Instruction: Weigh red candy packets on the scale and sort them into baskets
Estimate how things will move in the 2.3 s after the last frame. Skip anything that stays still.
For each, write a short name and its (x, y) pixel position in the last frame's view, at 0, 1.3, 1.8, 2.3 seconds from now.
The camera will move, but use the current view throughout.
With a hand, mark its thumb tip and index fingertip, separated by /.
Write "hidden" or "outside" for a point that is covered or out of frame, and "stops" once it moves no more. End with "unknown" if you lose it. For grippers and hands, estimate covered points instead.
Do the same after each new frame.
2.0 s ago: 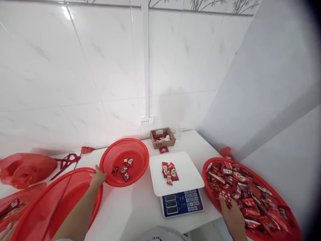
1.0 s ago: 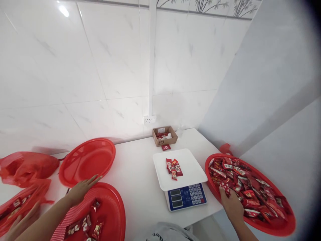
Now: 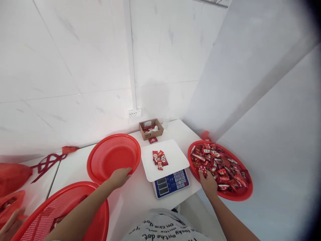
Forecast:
bunch of red candy packets: (160, 159) (154, 152) (142, 157) (129, 162)

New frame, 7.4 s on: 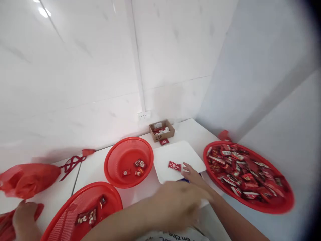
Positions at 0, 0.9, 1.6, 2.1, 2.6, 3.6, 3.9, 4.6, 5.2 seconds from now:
red candy packet with dark emblem: hidden hidden (233, 163) (199, 153) (178, 155) stops
red and white candy packet: hidden hidden hidden (201, 162) (194, 157) (184, 161) (184, 161) (184, 161) (182, 164)
small orange-red candy packet: hidden hidden hidden hidden hidden hidden hidden (223, 158) (177, 172)
left hand: (179, 198)/(182, 192) (147, 166)/(145, 160) (169, 170)/(168, 163) (167, 179)/(168, 172) (175, 177)/(175, 166) (178, 179)/(175, 166) (173, 183)/(170, 171) (175, 186)/(173, 176) (169, 193)/(166, 183)
right hand: (182, 171)/(182, 163) (224, 179)/(221, 170) (226, 166)/(224, 161) (196, 155)/(194, 152) (192, 160)/(192, 151) (214, 174)/(211, 162) (213, 171)/(210, 163) (216, 156)/(217, 158) (183, 159)/(183, 157)

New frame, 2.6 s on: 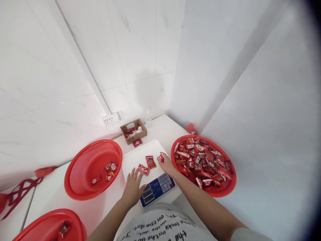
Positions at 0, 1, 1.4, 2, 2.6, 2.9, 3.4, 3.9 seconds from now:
red and white candy packet: (160, 159) (151, 165) stops
small orange-red candy packet: hidden hidden hidden (185, 156) (145, 177) stops
left hand: (142, 184)/(144, 172) (144, 186)/(142, 172) (140, 192)/(137, 179) (141, 194)/(141, 183) (136, 202)/(135, 191) (138, 200)/(137, 189) (143, 189)/(143, 176) (147, 162)/(148, 155)
right hand: (160, 161)/(160, 151) (180, 170)/(179, 158) (180, 166)/(178, 159) (179, 155)/(180, 156) (150, 163)/(151, 160) (148, 159)/(150, 156) (155, 168)/(153, 162) (166, 173)/(163, 166)

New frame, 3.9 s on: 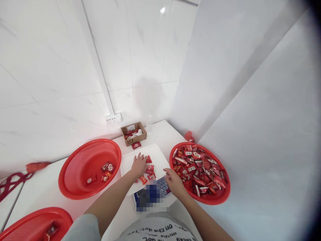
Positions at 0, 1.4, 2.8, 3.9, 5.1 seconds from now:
small orange-red candy packet: (143, 179) hidden (137, 174) stops
left hand: (146, 165)/(148, 157) (152, 175)/(148, 161) (148, 192)/(149, 182) (144, 185)/(145, 184) (139, 179)/(137, 180)
right hand: (165, 176)/(162, 170) (176, 176)/(175, 176) (177, 177)/(175, 176) (168, 179)/(165, 177) (153, 178)/(144, 166)

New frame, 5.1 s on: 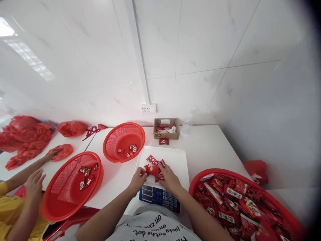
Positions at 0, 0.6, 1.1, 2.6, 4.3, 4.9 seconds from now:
left hand: (147, 173)/(145, 173) (144, 168)/(145, 160) (147, 167)/(149, 161) (147, 173)/(145, 159) (149, 178)/(151, 159) (145, 194)/(149, 173)
right hand: (162, 182)/(159, 165) (160, 181)/(161, 166) (157, 180)/(159, 166) (149, 169)/(153, 161) (160, 175)/(158, 159) (146, 193)/(147, 184)

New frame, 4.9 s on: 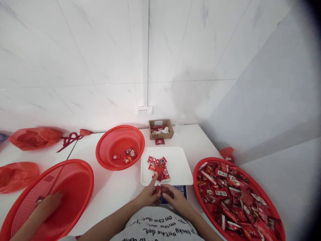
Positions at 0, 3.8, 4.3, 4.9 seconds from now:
red plastic basket: (49, 203) hidden hidden (97, 145)
red plastic basket: (120, 147) hidden hidden (80, 191)

